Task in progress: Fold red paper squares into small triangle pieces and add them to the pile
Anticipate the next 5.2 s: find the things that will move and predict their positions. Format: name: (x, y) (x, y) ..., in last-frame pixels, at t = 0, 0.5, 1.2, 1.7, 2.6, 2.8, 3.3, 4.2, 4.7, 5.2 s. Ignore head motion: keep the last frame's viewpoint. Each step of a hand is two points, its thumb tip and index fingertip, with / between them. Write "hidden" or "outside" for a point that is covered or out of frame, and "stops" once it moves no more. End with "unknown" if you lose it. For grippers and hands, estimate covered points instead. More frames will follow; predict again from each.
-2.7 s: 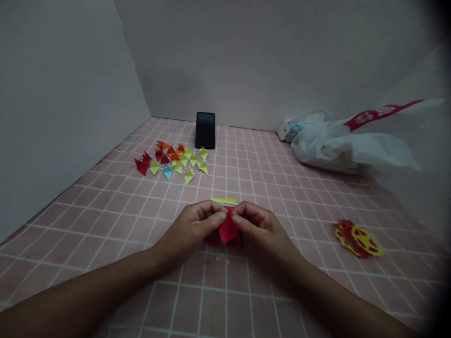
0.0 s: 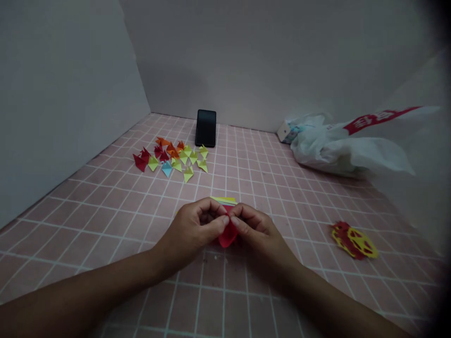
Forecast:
right hand: (230, 218)/(232, 227) (230, 215)/(232, 224) (233, 215)/(232, 222) (233, 215)/(233, 223) (231, 217)/(231, 224) (230, 217)/(231, 223) (233, 219)/(234, 225) (232, 218)/(236, 225) (227, 230)/(234, 227) (228, 231)/(237, 230)

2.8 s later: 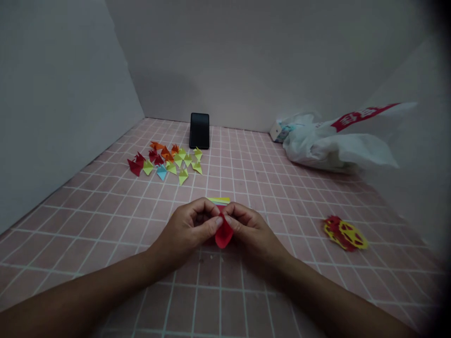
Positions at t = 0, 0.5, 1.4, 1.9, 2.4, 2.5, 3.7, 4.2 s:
right hand: (222, 216)/(224, 222) (224, 218)/(227, 224) (224, 217)/(229, 224) (220, 229)/(227, 225) (221, 230)/(230, 229) (221, 225)/(229, 228) (221, 219)/(226, 225) (220, 220)/(227, 227)

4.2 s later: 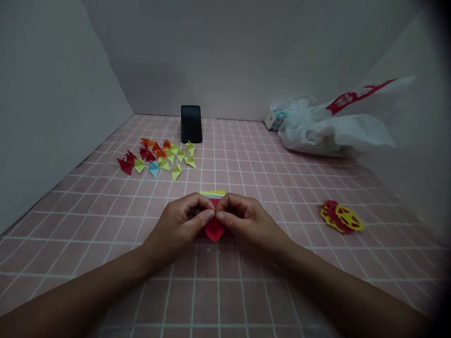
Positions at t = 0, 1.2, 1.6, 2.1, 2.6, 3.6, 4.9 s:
partly folded red origami paper: (214, 226) (211, 229) (212, 223) (212, 223) (213, 223) (212, 231) (212, 210)
left hand: (214, 212)/(214, 220) (212, 209)/(212, 220) (214, 208)/(215, 216) (216, 208)/(213, 216) (216, 211)/(212, 217) (213, 219)/(212, 226) (206, 201)/(209, 202)
right hand: (212, 213)/(220, 219) (214, 220)/(222, 226) (216, 215)/(223, 220) (214, 214)/(222, 221) (217, 214)/(223, 221) (215, 214)/(220, 229) (222, 204)/(225, 217)

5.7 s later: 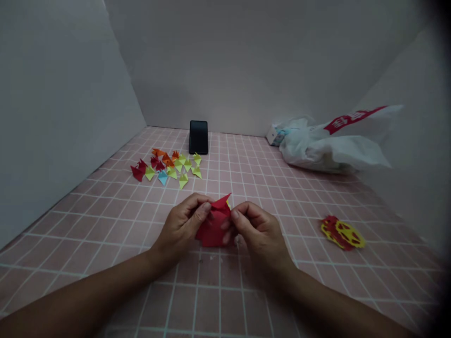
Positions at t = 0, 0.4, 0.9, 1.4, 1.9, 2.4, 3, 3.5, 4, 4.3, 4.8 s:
partly folded red origami paper: (220, 207) (223, 208) (225, 225) (225, 232) (223, 233) (221, 230) (217, 232) (220, 234) (220, 234) (220, 231) (221, 235)
left hand: (211, 204)/(215, 209) (218, 207)/(218, 216) (222, 215)/(221, 219) (226, 220)/(223, 226) (224, 219)/(223, 225) (222, 218)/(220, 222) (218, 217)/(219, 221) (218, 218)/(220, 223) (218, 219)/(219, 225) (217, 216)/(218, 221) (219, 222)/(221, 227)
right hand: (229, 211)/(231, 223) (236, 202)/(229, 207) (224, 218)/(230, 227) (223, 220)/(230, 235) (224, 219)/(231, 233) (225, 213)/(228, 229) (218, 220)/(225, 224) (219, 221)/(224, 226) (221, 218)/(226, 230) (220, 222)/(226, 229) (224, 224)/(226, 233)

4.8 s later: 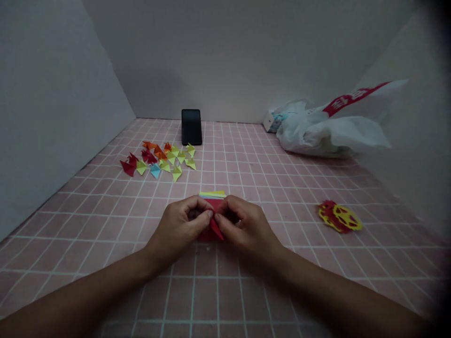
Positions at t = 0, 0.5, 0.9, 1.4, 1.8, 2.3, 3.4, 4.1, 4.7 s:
right hand: (218, 215)/(220, 224) (216, 218)/(203, 218) (215, 213)/(216, 219) (214, 218)/(218, 222) stops

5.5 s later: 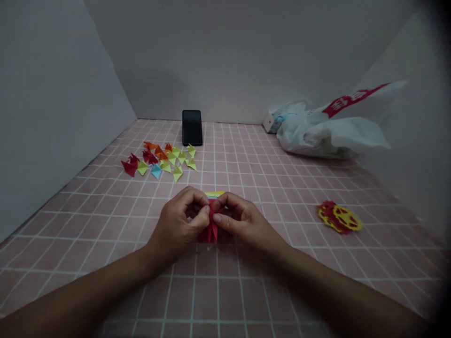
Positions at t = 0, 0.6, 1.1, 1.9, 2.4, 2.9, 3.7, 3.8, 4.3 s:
left hand: (208, 208)/(208, 210) (216, 209)/(216, 210) (218, 210)/(213, 211) (217, 208)/(212, 217) stops
right hand: (211, 218)/(216, 215) (216, 209)/(220, 214) stops

